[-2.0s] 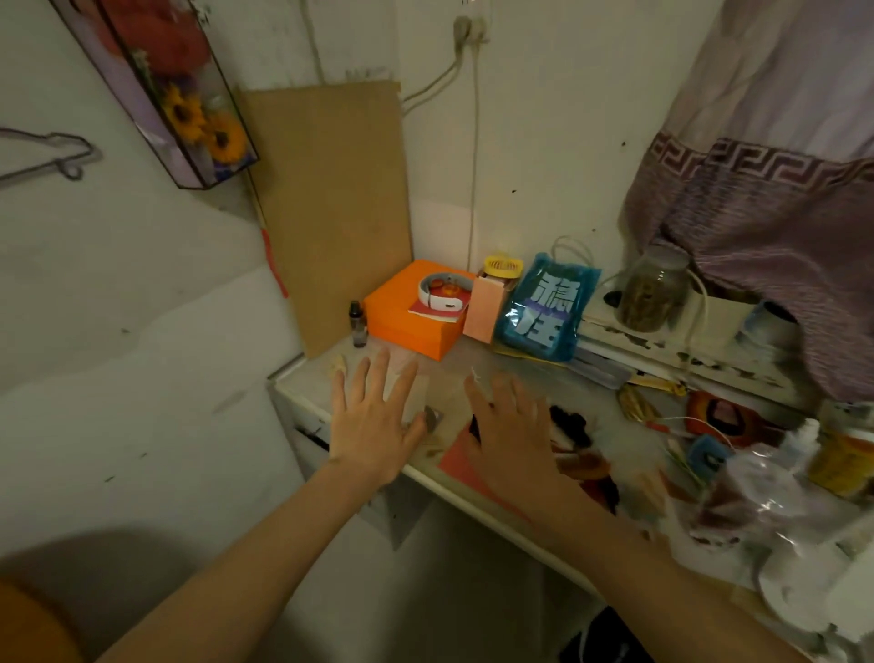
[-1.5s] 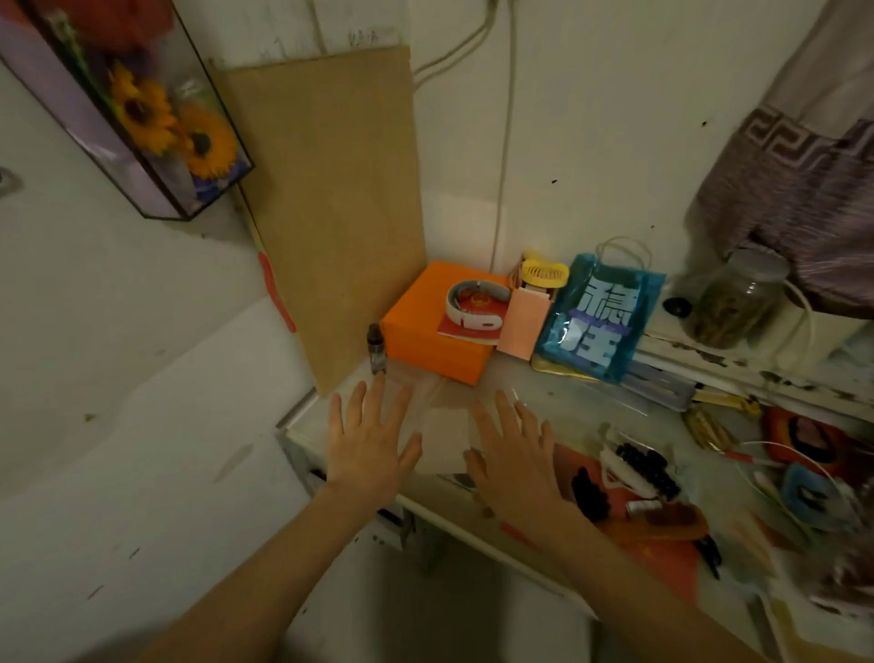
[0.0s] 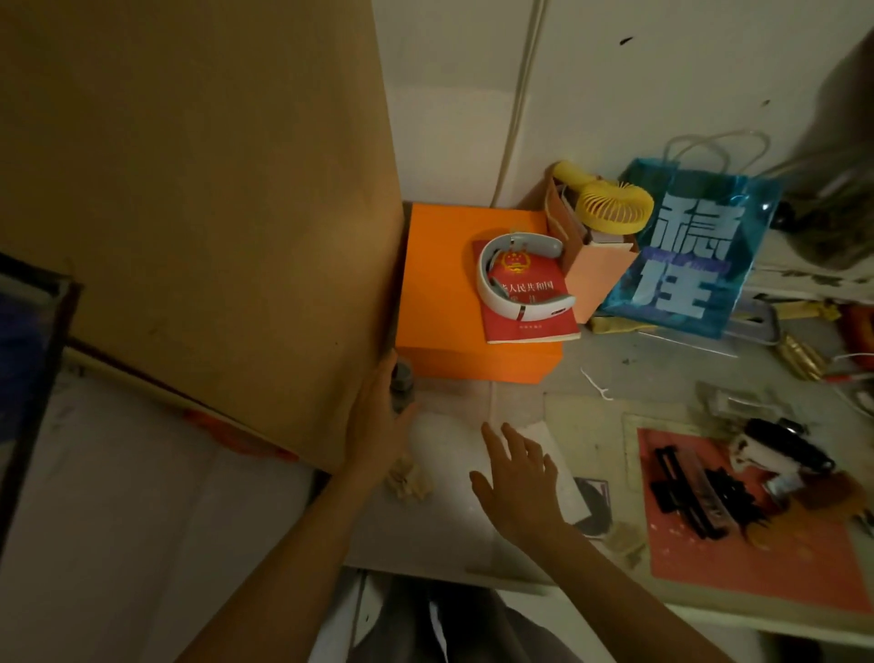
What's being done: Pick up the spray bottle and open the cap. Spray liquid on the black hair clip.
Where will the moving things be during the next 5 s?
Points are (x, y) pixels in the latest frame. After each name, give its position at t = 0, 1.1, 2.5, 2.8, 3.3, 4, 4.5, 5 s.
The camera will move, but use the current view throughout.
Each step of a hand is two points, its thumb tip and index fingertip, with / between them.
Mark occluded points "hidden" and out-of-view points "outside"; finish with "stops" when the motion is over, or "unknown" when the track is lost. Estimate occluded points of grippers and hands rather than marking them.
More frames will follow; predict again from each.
small spray bottle with black pump: (402, 388) (459, 366) (531, 347) (531, 351) (534, 397) (528, 447) (521, 455) (511, 454)
clear plastic bottle cap: (402, 369) (442, 310) (542, 227) (516, 220) (496, 306) (448, 434) (429, 429) (424, 427)
left hand: (427, 395)/(394, 345) (449, 305)/(446, 275) (568, 202)/(594, 171) (535, 201)/(552, 173) (500, 290)/(513, 264) (472, 438)/(453, 406) (449, 424)/(437, 402) (445, 428)/(434, 403)
right hand: (470, 466)/(487, 418) (449, 402)/(488, 328) (508, 336)/(570, 230) (507, 335)/(566, 228) (523, 383)/(557, 311) (519, 440)/(534, 394) (513, 450)/(524, 417) (507, 450)/(510, 415)

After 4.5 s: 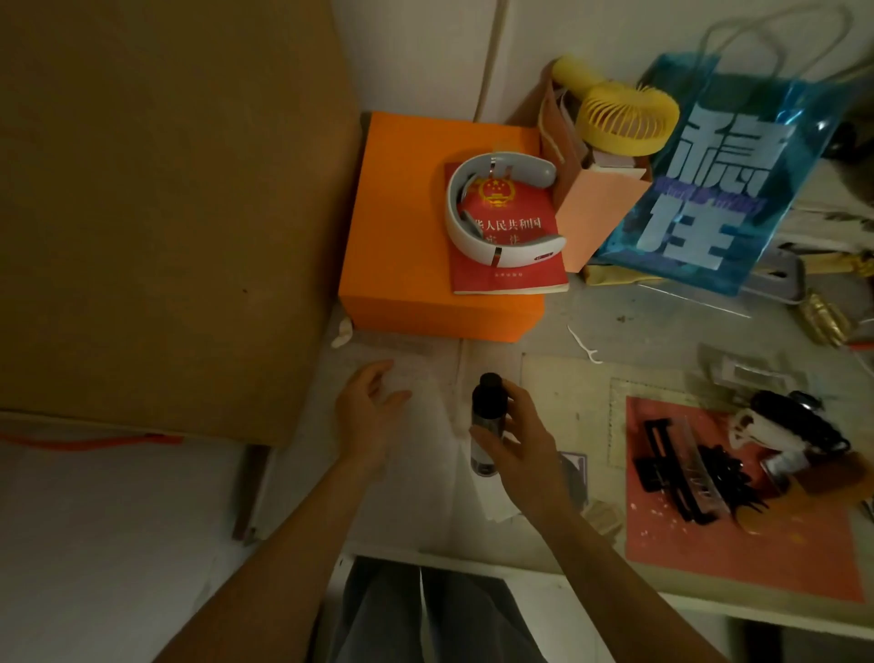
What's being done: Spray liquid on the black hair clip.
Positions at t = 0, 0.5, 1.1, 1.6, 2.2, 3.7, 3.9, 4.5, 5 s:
small spray bottle with black pump: (488, 427) (477, 420) (516, 415) (665, 487) (843, 488) (865, 524) outside outside outside
rectangular black and clear hair clip: (679, 470) (679, 470) (679, 470) (679, 470) (679, 470) (742, 455) (799, 415) outside outside
left hand: (405, 388)/(392, 362) (402, 392)/(390, 362) (429, 380)/(413, 341) (543, 432)/(522, 371) (704, 471)/(661, 408) (724, 475)/(729, 441) (780, 443)/(780, 395) outside unknown
right hand: (475, 424)/(489, 386) (470, 422)/(476, 381) (505, 404)/(533, 362) (644, 472)/(687, 436) (810, 473)/(851, 435) (835, 506)/(843, 471) outside outside outside

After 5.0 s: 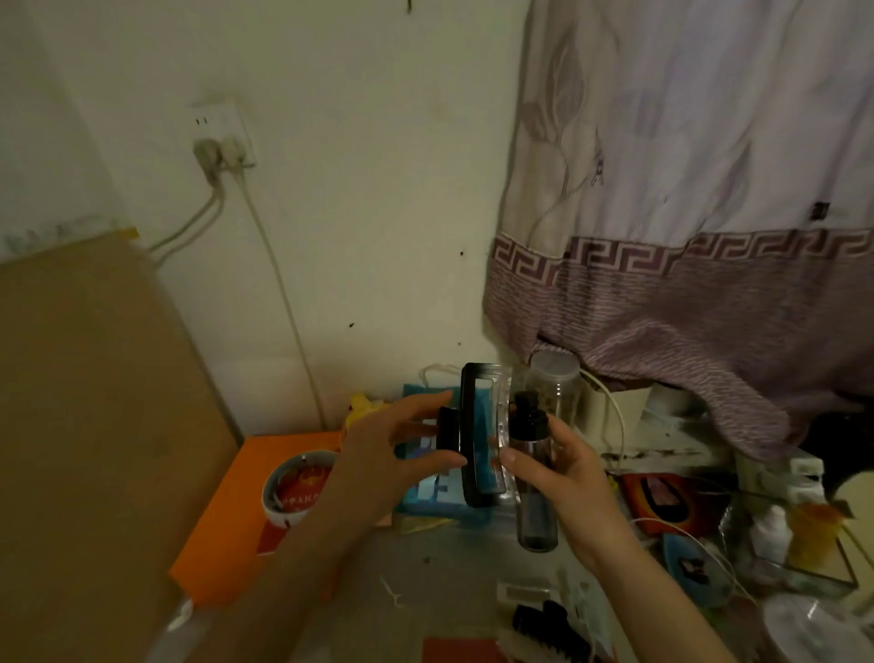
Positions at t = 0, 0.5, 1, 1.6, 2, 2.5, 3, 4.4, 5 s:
small spray bottle with black pump: (533, 474) (552, 413) (583, 387) (620, 291) (627, 303) (627, 314) (600, 326) (571, 334) (562, 355)
rectangular black and clear hair clip: (479, 433) (497, 371) (484, 333) (476, 235) (488, 228) (503, 236) (505, 252) (468, 259) (461, 253)
left hand: (462, 454)/(456, 389) (465, 367)/(478, 328) (443, 335)/(456, 300) (423, 233)/(440, 189) (438, 221)/(455, 176) (456, 225)/(470, 184) (461, 242)/(475, 206) (431, 254)/(437, 223) (423, 246)/(429, 215)
right hand: (504, 455)/(508, 412) (519, 392)/(521, 347) (566, 352)/(553, 321) (591, 248)/(610, 173) (608, 254)/(617, 161) (596, 272)/(599, 172) (553, 279)/(581, 223) (518, 289)/(537, 229) (511, 305)/(534, 258)

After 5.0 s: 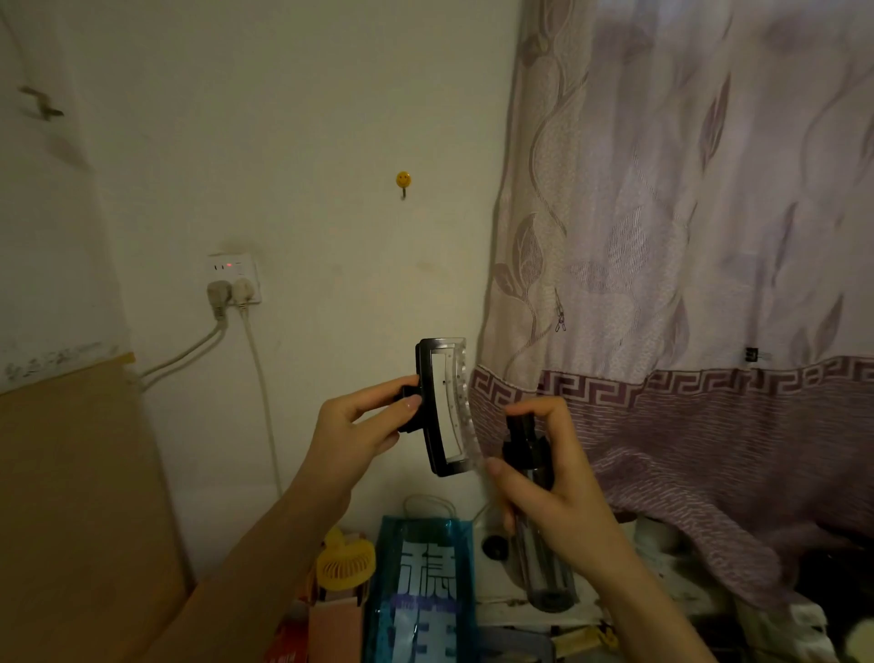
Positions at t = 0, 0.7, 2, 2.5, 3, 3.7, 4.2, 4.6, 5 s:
small spray bottle with black pump: (537, 511) (538, 487) (539, 534) (530, 542) (528, 543) (533, 540) (541, 586) (534, 620) outside
rectangular black and clear hair clip: (444, 406) (464, 444) (457, 555) (451, 562) (429, 529) (425, 499) (421, 503) (410, 520) (406, 577)
left hand: (411, 399)/(416, 372) (428, 432)/(440, 407) (467, 493)/(467, 443) (440, 486)/(454, 469) (408, 453)/(423, 440) (405, 422)/(423, 417) (394, 428)/(413, 425) (381, 447)/(397, 445) (378, 502)/(389, 504)
right hand: (489, 459)/(507, 419) (488, 439)/(502, 386) (478, 517)/(500, 414) (480, 505)/(501, 431) (512, 480)/(524, 409) (488, 487)/(505, 442) (492, 534)/(508, 489) (480, 574)/(511, 494) (452, 637)/(492, 523)

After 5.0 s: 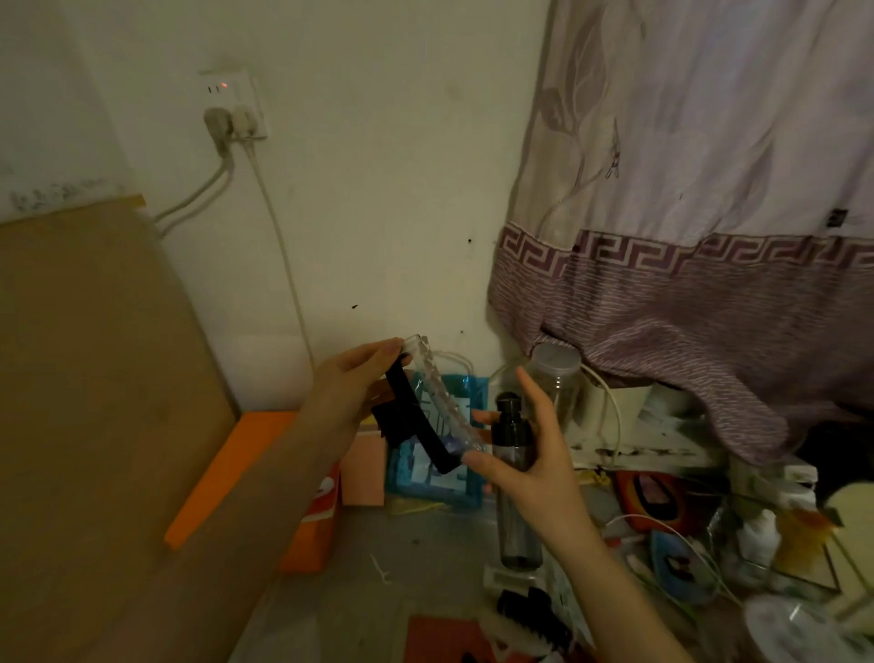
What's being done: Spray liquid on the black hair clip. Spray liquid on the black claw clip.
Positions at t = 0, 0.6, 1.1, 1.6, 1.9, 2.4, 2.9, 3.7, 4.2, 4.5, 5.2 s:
small spray bottle with black pump: (515, 481) (499, 506) (470, 543) (417, 622) outside outside outside outside outside outside outside
rectangular black and clear hair clip: (423, 407) (422, 440) (392, 491) (342, 568) (305, 610) (260, 654) (254, 659) (243, 654) (227, 652) stops
left hand: (397, 342)/(408, 345) (405, 397)/(404, 370) (390, 514)/(350, 443) (323, 588)/(309, 539) (276, 618)/(274, 574) (221, 636)/(224, 606) (219, 636)/(224, 615) (220, 627)/(223, 601) (285, 587)/(291, 565) (390, 598)/(389, 568) (522, 607)/(508, 574)
right hand: (465, 456)/(512, 365) (459, 474)/(487, 410) (435, 507)/(455, 455) (375, 586)/(395, 535) (321, 631)/(347, 577) outside/(289, 638) outside/(281, 634) (246, 647)/(293, 610) (338, 620)/(383, 589) (446, 618)/(481, 586) (568, 629)/(589, 587)

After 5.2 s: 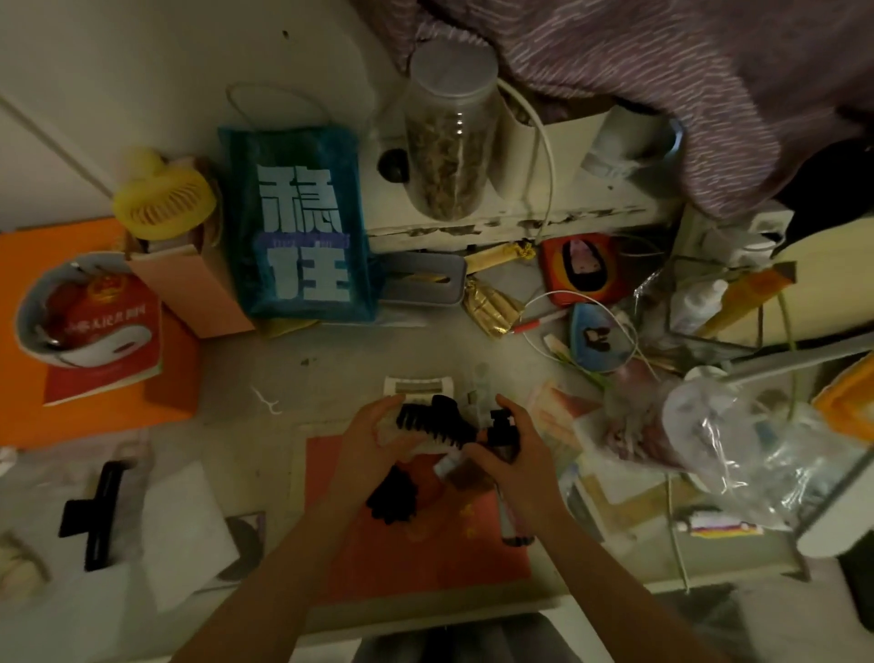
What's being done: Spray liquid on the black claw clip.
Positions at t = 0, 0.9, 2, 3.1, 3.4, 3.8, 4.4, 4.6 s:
small spray bottle with black pump: (509, 478) (523, 487) (521, 353) hidden hidden hidden hidden hidden
black toothed claw clip: (437, 420) (442, 423) (423, 287) hidden hidden hidden hidden hidden
left hand: (418, 430)/(403, 395) (433, 431)/(429, 399) (425, 326)/(385, 268) unknown
right hand: (468, 445)/(494, 398) (488, 450)/(512, 411) (491, 277)/(537, 220) unknown

